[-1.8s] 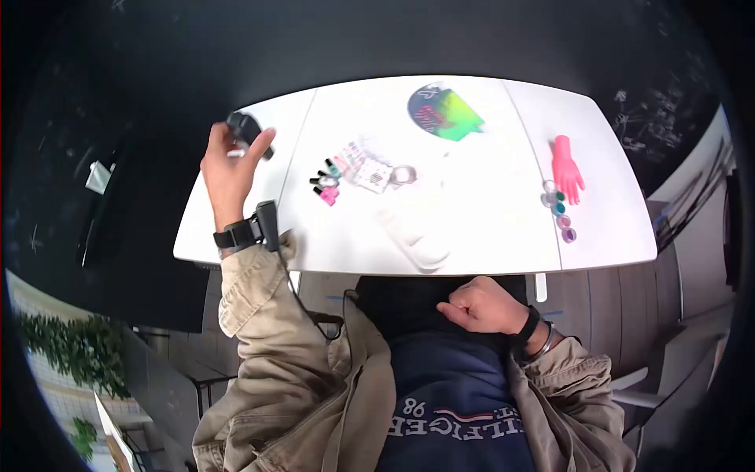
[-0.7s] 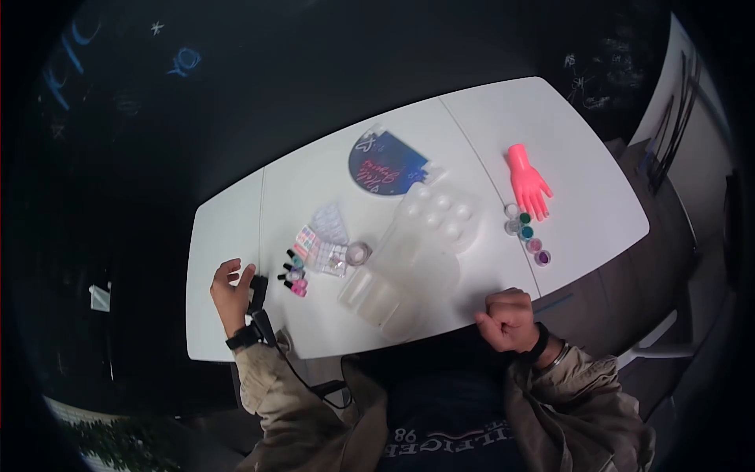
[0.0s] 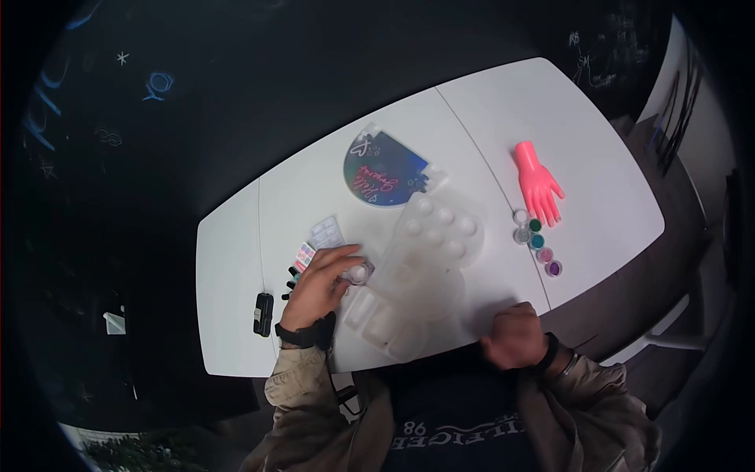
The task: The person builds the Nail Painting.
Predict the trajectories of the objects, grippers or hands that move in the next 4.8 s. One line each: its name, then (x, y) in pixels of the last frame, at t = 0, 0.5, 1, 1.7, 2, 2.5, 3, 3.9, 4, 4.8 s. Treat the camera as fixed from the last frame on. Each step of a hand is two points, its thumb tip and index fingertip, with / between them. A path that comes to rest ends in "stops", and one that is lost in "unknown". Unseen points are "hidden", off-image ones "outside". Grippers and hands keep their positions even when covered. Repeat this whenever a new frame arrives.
round clear container with silvery rim: (360, 273) (361, 274) (361, 271) (375, 321) (391, 330) (390, 331) (392, 316) stops
left hand: (345, 286)/(362, 259) (341, 288)/(373, 264) (358, 286)/(376, 258) (369, 334)/(382, 308) (379, 339)/(402, 317) (384, 348)/(400, 322) (387, 336)/(391, 318) (382, 333)/(395, 324) (382, 334)/(394, 326) (386, 330)/(395, 315)

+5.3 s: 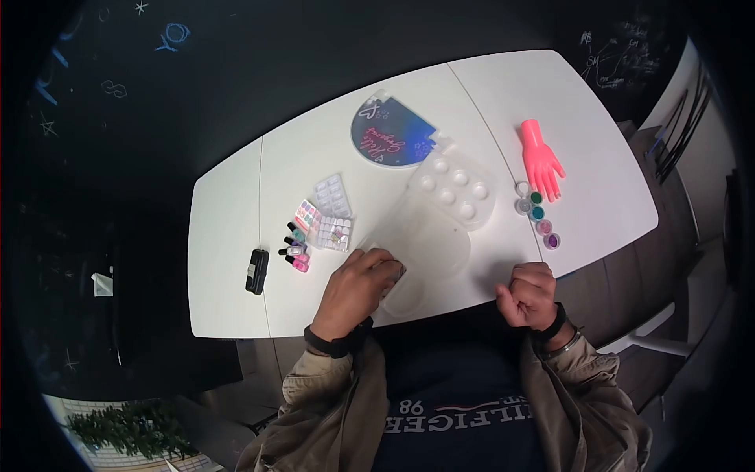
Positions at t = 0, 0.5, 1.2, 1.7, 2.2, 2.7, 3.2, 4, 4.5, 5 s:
white compartment tray: (429, 231) (430, 235) (441, 249) stops
tiny metallic nail decoration: (337, 237) (337, 237) (337, 237) (337, 237) (340, 236) (375, 273) (367, 269) hidden hidden hidden
clear plastic cover: hidden hidden hidden hidden hidden (335, 230) (335, 230) (332, 231) (328, 237) (379, 264)
left hand: (388, 283)/(398, 267) (397, 292)/(400, 269) (393, 283)/(400, 268) (328, 241)/(332, 228) (333, 245)/(336, 232) (348, 283)/(367, 268) (343, 272)/(358, 262) (323, 237)/(305, 219) (335, 251)/(309, 218) (382, 287)/(375, 244)
right hand: (496, 285)/(526, 302) (499, 284)/(528, 302) (511, 277)/(536, 297) (512, 276)/(537, 295) (510, 277)/(537, 296) (507, 281)/(533, 298) stops

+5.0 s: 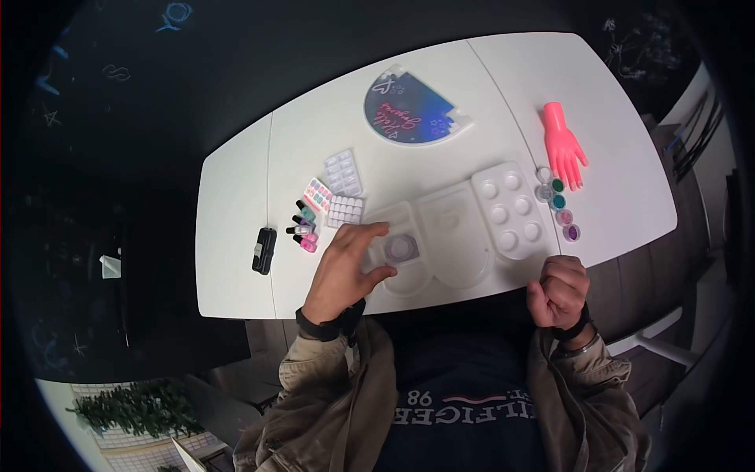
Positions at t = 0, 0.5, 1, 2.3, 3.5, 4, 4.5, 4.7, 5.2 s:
holographic semicircular panel: (407, 109) (407, 109) (407, 109) (410, 102) (418, 100) (429, 86) (459, 81) (502, 126) (494, 98)
left hand: (393, 273)/(387, 227) (398, 276)/(397, 236) (396, 277)/(396, 235) (468, 144)/(466, 108) (442, 144)/(417, 100) (406, 124)/(416, 92) (362, 160)/(425, 104) (422, 195)/(456, 164) (363, 219)/(376, 187)
right hand: (528, 279)/(552, 298) (527, 279)/(551, 299) (525, 280)/(550, 300) (520, 286)/(547, 305) (520, 288)/(546, 306) (522, 287)/(548, 304) (583, 233)/(590, 261) (631, 177)/(613, 168) (592, 153)/(587, 130)

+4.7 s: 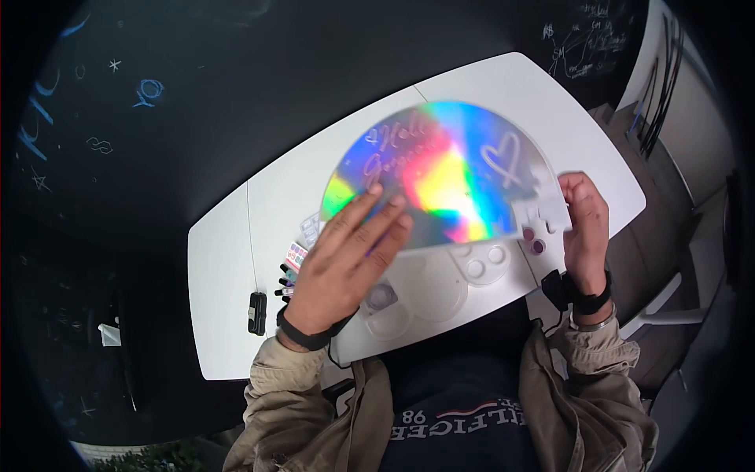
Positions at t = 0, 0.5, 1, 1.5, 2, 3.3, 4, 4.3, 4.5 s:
round clear container with silvery rim: (380, 297) (380, 297) (378, 272) (377, 248) (375, 225) hidden hidden hidden hidden
white compartment tray: (431, 277) (431, 277) (425, 272) (425, 274) (411, 266) (425, 267) stops
clear plastic cover: (380, 297) (380, 297) (378, 272) (377, 248) (375, 225) hidden hidden hidden hidden
holographic semicircular panel: (436, 177) (430, 152) (496, 111) (490, 143) (461, 180) (438, 225) (432, 230) (434, 234) (438, 233)
left hand: (380, 249)/(402, 218) (337, 275)/(342, 247) (428, 288)/(419, 260) (420, 278)/(424, 258) (400, 268)/(413, 253) (388, 170)/(399, 170) (382, 181)/(405, 180) (392, 171)/(400, 187) (394, 168)/(402, 186)
right hand: (572, 184)/(554, 181) (528, 175)/(523, 154) (524, 185)/(532, 154) (541, 177)/(524, 181) (502, 213)/(503, 202) (453, 283)/(461, 250) (455, 281)/(458, 258) (456, 277)/(460, 259) (456, 289)/(463, 259)

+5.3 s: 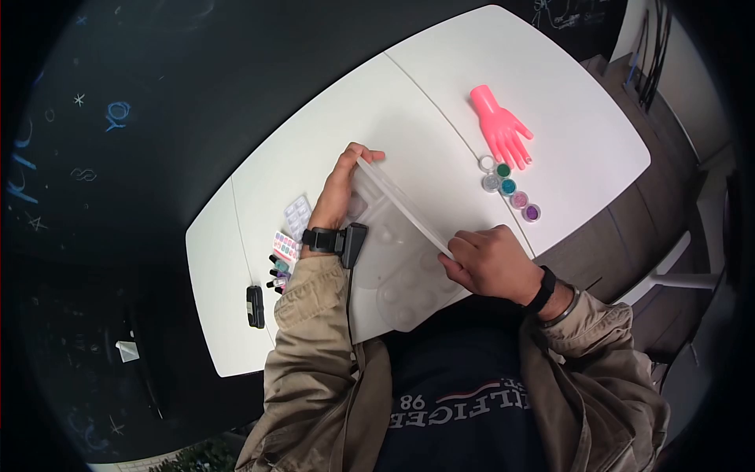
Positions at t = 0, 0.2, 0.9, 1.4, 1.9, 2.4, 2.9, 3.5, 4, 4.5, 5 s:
white compartment tray: (396, 253) (396, 253) (396, 253) (395, 250) (396, 249) (396, 248) (398, 260) (399, 232) stops
holographic semicircular panel: (405, 209) (403, 209) (403, 208) (403, 208) (405, 206) (408, 200) (401, 205) (368, 178) stops
pink mannequin hand: (500, 127) (500, 127) (500, 127) (500, 127) (500, 127) (500, 127) (500, 127) (500, 127) (500, 127) (508, 125) (389, 220)
left hand: (355, 146)/(368, 164) (356, 145)/(366, 165) (356, 147)/(367, 164) (349, 146)/(365, 163) (345, 155)/(362, 171) (343, 152)/(363, 171) (332, 204)/(331, 203) (314, 212)/(312, 215) (291, 250)/(279, 238) (288, 263)/(274, 253) (344, 264)/(334, 249)
right hand: (441, 262)/(464, 259) (439, 260)/(461, 258) (440, 258)/(459, 255) (440, 256)/(457, 251) (449, 249)/(464, 241) (452, 242)/(467, 234) (470, 219)/(479, 206) (507, 189)/(515, 172) (542, 138)/(544, 126) (538, 125)/(536, 112) (434, 213)/(432, 198)

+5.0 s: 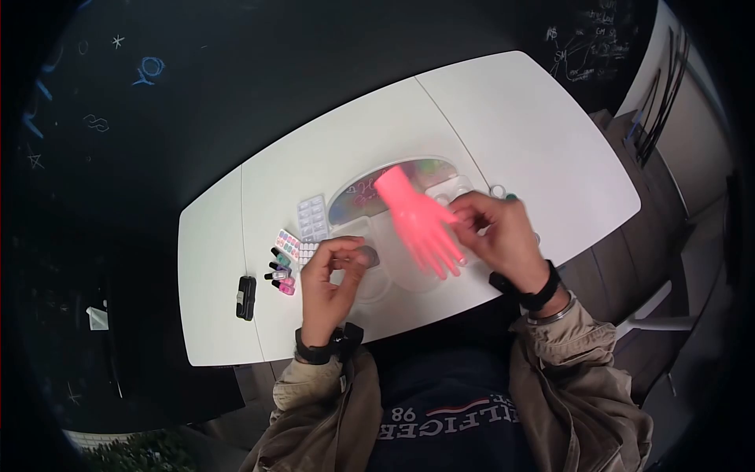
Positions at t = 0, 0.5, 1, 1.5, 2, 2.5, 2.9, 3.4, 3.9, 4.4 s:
pink mannequin hand: (420, 222) (412, 234) stops
purple glitter jar: (531, 239) (531, 239) (531, 239) (531, 239) (531, 239) (531, 239) (534, 237) (461, 213) (438, 201) (441, 200)
left hand: (363, 260)/(357, 245) (395, 262)/(389, 233) (398, 258)/(391, 238) (397, 256)/(388, 239) (390, 259)/(383, 240) (331, 260)/(323, 250) (331, 259)/(318, 246) (341, 263)/(330, 247) (347, 264)/(338, 249) (364, 269)/(360, 263)
right hand: (456, 224)/(456, 210) (439, 241)/(439, 231) (438, 251)/(424, 232) (438, 251)/(427, 234) (445, 256)/(433, 234) (529, 237)/(534, 210) (531, 240)/(537, 220) (462, 218)/(466, 211) (460, 217)/(443, 203) (496, 219)/(496, 200)

